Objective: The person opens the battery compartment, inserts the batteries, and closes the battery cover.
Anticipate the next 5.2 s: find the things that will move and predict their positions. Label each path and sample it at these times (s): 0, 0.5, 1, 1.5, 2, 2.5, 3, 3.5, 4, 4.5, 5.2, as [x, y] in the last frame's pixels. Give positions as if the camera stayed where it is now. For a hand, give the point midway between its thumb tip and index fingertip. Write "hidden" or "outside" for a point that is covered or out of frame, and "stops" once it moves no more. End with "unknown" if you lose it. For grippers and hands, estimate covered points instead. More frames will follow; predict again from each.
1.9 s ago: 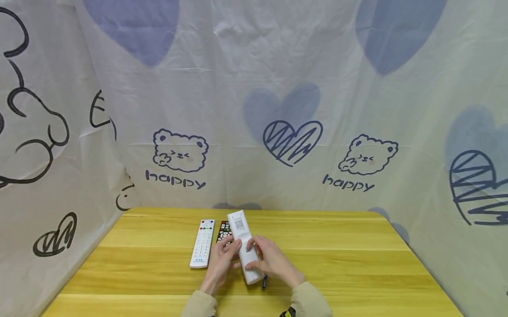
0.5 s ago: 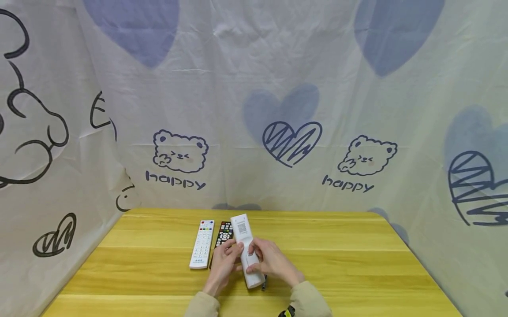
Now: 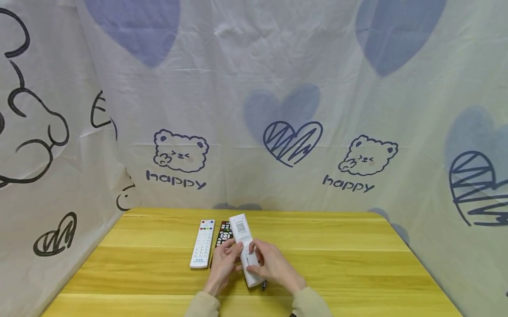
white battery cover: [252, 265] [256, 261] [270, 252] [286, 251] [302, 253] [306, 256] [307, 260] [311, 265] stops
right hand: [247, 256] [250, 254] [264, 247] [279, 245] [295, 247] [300, 249] [302, 253] [270, 254] [262, 255] [269, 261] [272, 254]

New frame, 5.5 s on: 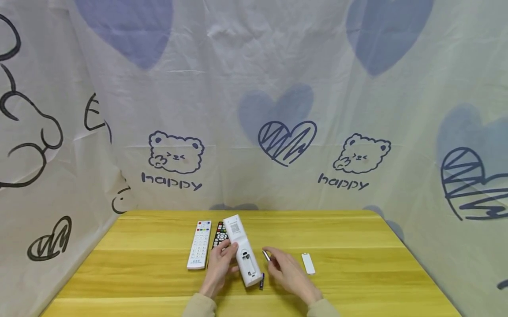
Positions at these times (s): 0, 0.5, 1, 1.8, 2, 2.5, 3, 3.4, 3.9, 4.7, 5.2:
blue AAA battery: [267, 256] [256, 260] [254, 264] [253, 263] [254, 263] [255, 264] [255, 264] [255, 264] [251, 266] stops
right hand: [263, 250] [256, 256] [254, 261] [253, 264] [254, 265] [256, 265] [258, 265] [258, 265] [260, 259] [256, 279] [259, 280]

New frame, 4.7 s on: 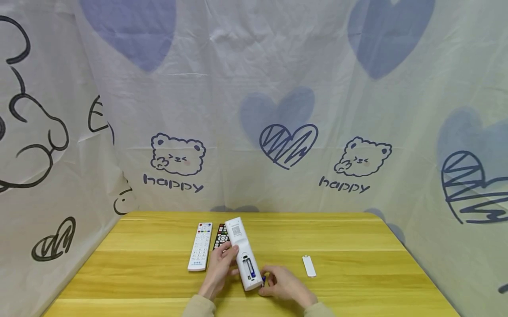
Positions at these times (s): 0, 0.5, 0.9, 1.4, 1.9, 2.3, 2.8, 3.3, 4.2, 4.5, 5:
blue AAA battery: [264, 282] [267, 282] [266, 279] [268, 277] [268, 265] [268, 254] [260, 259] [255, 264] [255, 270] stops
left hand: [236, 239] [237, 240] [237, 240] [237, 240] [237, 241] [238, 241] [240, 242] [243, 242] [243, 242] stops
right hand: [256, 281] [260, 282] [263, 277] [263, 275] [266, 262] [263, 251] [257, 254] [252, 260] stops

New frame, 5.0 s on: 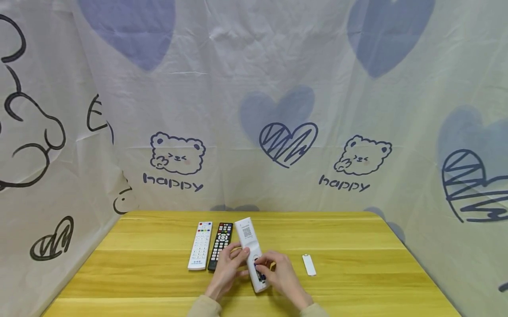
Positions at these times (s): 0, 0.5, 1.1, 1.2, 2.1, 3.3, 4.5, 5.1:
white battery cover: [309, 264] [309, 264] [309, 264] [309, 264] [309, 264] [309, 264] [307, 264] [292, 257]
right hand: [254, 259] [256, 259] [259, 259] [260, 260] [260, 260] [264, 257] [298, 254] [286, 246]

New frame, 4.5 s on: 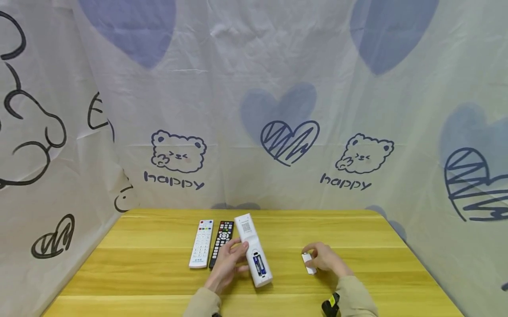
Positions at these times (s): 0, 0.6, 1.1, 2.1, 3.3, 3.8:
white battery cover: [309, 262] [294, 256] [279, 258] [265, 267] [263, 274] [264, 274]
left hand: [246, 236] [248, 237] [249, 239] [252, 240] stops
right hand: [300, 253] [288, 244] [275, 245] [262, 250] stops

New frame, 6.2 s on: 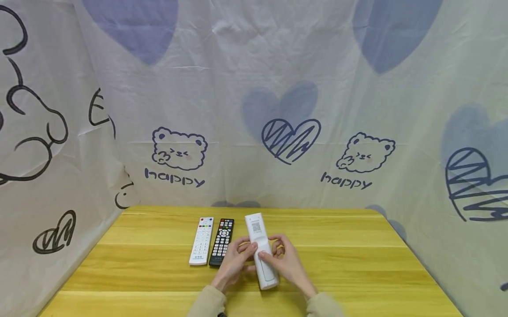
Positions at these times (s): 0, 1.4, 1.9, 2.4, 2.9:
right hand: [262, 242] [264, 241] [266, 238] [267, 242] [276, 243]

